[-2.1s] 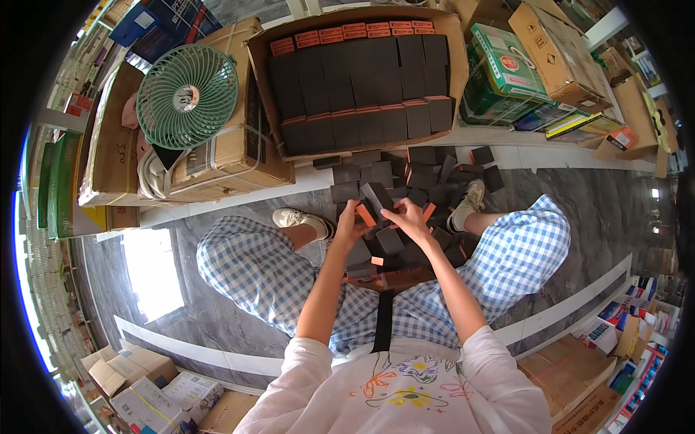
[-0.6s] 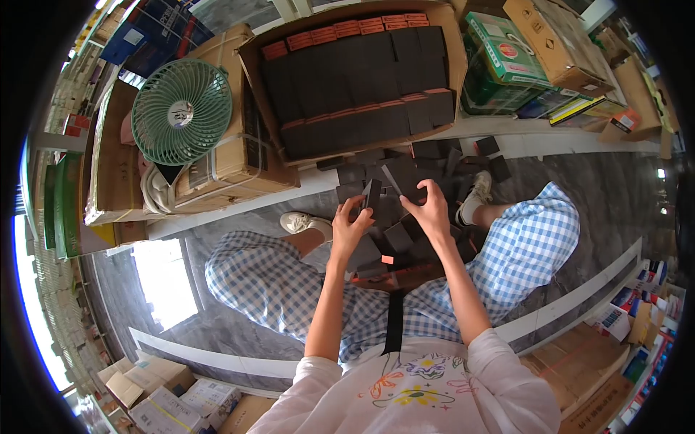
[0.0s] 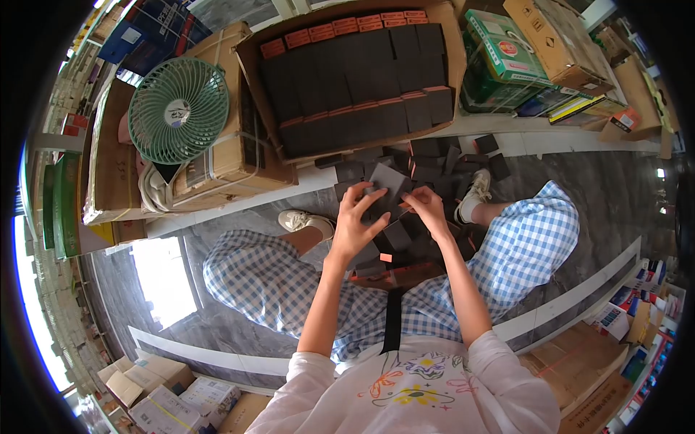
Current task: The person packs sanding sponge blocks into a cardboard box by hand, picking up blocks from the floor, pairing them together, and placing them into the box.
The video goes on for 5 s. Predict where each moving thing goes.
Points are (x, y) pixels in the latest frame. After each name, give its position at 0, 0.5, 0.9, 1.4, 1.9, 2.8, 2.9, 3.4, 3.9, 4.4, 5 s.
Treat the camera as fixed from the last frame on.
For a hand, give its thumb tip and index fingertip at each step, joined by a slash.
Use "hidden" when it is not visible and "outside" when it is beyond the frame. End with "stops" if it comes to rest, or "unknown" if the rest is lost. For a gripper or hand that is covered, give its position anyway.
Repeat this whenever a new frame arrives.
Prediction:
black sanding sponge block with orange label: (372, 202) (356, 182) (352, 174) (357, 190) (357, 196) (377, 189) (377, 186) (368, 187) (373, 197) (361, 197) (355, 209)
black sanding sponge block with orange label: (389, 186) (395, 188) (384, 183) (399, 174) (385, 186) (402, 205) (399, 208) (385, 187) (389, 195) (389, 206) (391, 208)
left hand: (385, 215)/(382, 192) (366, 206)/(360, 184) (349, 192)/(348, 180) (354, 214)/(347, 189) (357, 222)/(345, 185) (367, 220)/(362, 182) (373, 216)/(364, 181) (365, 217)/(356, 185) (379, 223)/(364, 193) (361, 221)/(355, 191) (374, 225)/(360, 200)
right hand: (403, 194)/(410, 199) (404, 201)/(417, 205) (394, 203)/(401, 198) (406, 192)/(417, 185) (398, 203)/(407, 192) (413, 185)/(398, 196) (408, 190)/(393, 197) (387, 221)/(391, 186) (383, 230)/(386, 190) (396, 229)/(388, 189) (404, 218)/(396, 194)

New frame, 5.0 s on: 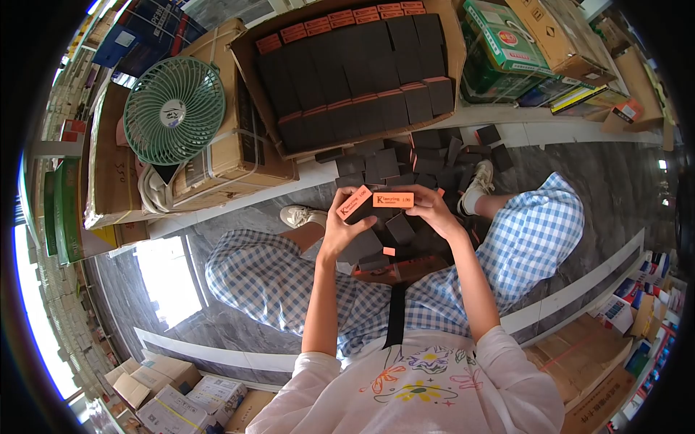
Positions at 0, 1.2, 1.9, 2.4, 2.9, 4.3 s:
black sanding sponge block with orange label: (356, 204) (365, 195) (373, 194) (377, 194) (378, 197) (382, 190)
left hand: (375, 219)/(361, 194) (362, 207)/(359, 187) (389, 213)/(365, 182) (391, 213)/(370, 185) (392, 214)/(373, 182) (370, 207)/(360, 179)
right hand: (406, 211)/(397, 188) (405, 211)/(392, 191) (415, 184)/(392, 178) (403, 182)/(392, 173) (393, 185)/(388, 179) (419, 175)/(403, 164)

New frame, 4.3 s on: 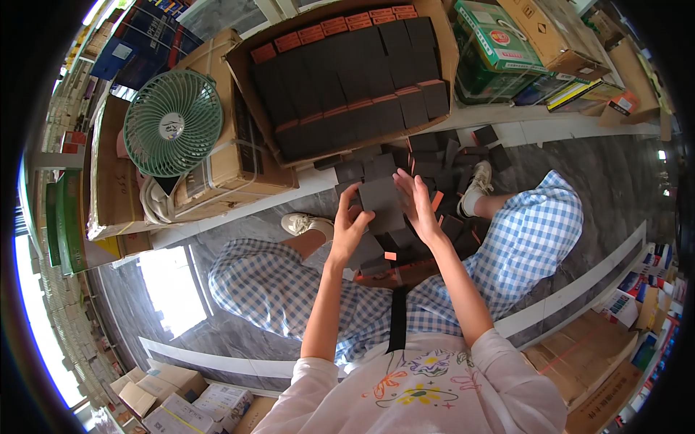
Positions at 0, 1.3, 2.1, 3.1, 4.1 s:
black sanding sponge block with orange label: (379, 195) (363, 142) (385, 87) (429, 63) (428, 64)
black sanding sponge block with orange label: (387, 218) (370, 156) (388, 96) (429, 70) (429, 70)
left hand: (368, 213)/(357, 185) (358, 168)/(343, 131) (377, 92)/(359, 70) (424, 66)/(412, 51) (420, 141)/(418, 136)
right hand: (415, 179)/(400, 169) (435, 262)/(427, 203) (434, 158)/(434, 148) (438, 160)/(441, 152) (532, 169)/(521, 164)

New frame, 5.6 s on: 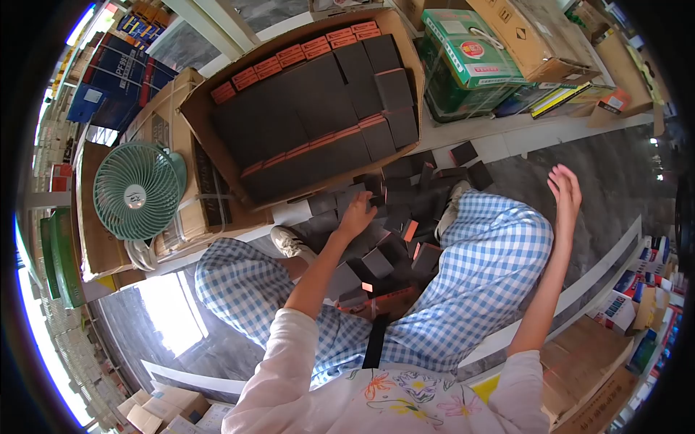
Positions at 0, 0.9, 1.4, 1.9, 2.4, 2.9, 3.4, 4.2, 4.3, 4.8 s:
black sanding sponge block with orange label: hidden (401, 189) (383, 182) (373, 182) (378, 176) (370, 179) (349, 169) (332, 180) (334, 179) (330, 183)
black sanding sponge block with orange label: hidden hidden (393, 174) (375, 169) (380, 163) (373, 166) (356, 144) (347, 163) (349, 164) (343, 175)
left hand: (375, 208)/(372, 194) (392, 202)/(378, 175) (372, 194)/(376, 160) (195, 254)/(201, 240) (244, 272)/(250, 270) (247, 275)/(251, 272) (256, 211)/(239, 185) (359, 210)/(312, 166) (356, 211)/(311, 167) (345, 220)/(310, 167)
right hand: (559, 175)/(557, 166) (416, 179)/(419, 167) (396, 202)/(387, 155) (386, 203)/(383, 155) (390, 195)/(389, 149) (382, 199)/(382, 154) (357, 187)/(358, 136) (339, 193)/(346, 156) (343, 187)/(349, 160) (341, 193)/(345, 158)

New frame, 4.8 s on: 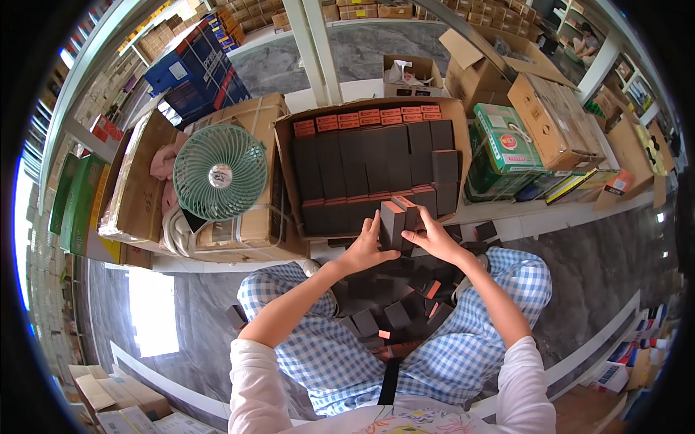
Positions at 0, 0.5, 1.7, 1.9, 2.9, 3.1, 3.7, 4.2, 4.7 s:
black sanding sponge block with orange label: (391, 226) (381, 205) (382, 209) (383, 206) (393, 207) (397, 210) (406, 222) stops
black sanding sponge block with orange label: (407, 220) (410, 207) (406, 219) (411, 214) (405, 220) (409, 227) (405, 236) (406, 233) (406, 230)
left hand: (398, 257)/(377, 210) (387, 232)/(368, 192) (381, 227)/(378, 203) (382, 223)/(379, 200) (390, 233)/(382, 201) (393, 236)/(388, 202) (397, 251)/(403, 209) (394, 243)/(403, 205) (395, 240)/(404, 203)
right hand: (404, 233)/(409, 208) (410, 226)/(416, 197) (424, 226)/(413, 208) (426, 224)/(417, 202) (411, 233)/(416, 199) (407, 242)/(414, 196) (403, 254)/(406, 217) (426, 207)/(421, 199) (416, 218)/(417, 202)

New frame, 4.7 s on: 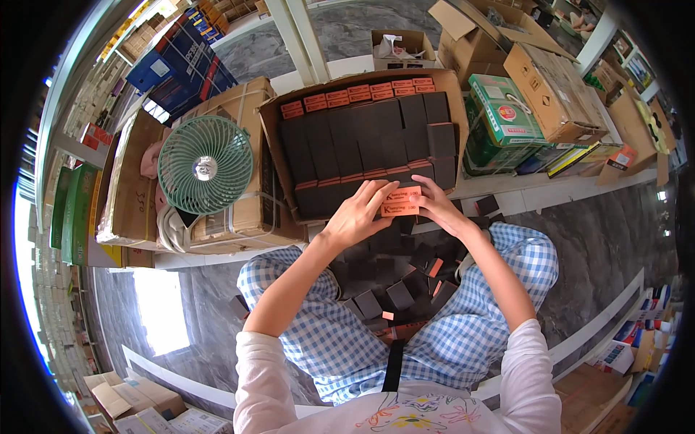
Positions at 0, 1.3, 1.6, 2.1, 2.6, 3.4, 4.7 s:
black sanding sponge block with orange label: (401, 195) (396, 214) (395, 214) (394, 213) (401, 191) (412, 143) (415, 149)
black sanding sponge block with orange label: (401, 209) (402, 225) (401, 224) (401, 225) (406, 214) (414, 155) (417, 157)
left hand: (390, 221)/(397, 181) (381, 237)/(404, 199) (380, 234)/(400, 199) (384, 238)/(403, 191) (373, 188)/(384, 197) (408, 150)/(389, 137) (413, 160)/(403, 129)
right hand: (411, 196)/(412, 179) (405, 216)/(402, 192) (404, 214)/(404, 191) (404, 213)/(404, 188) (408, 212)/(417, 165) (447, 147)/(472, 126) (449, 196)/(455, 178)

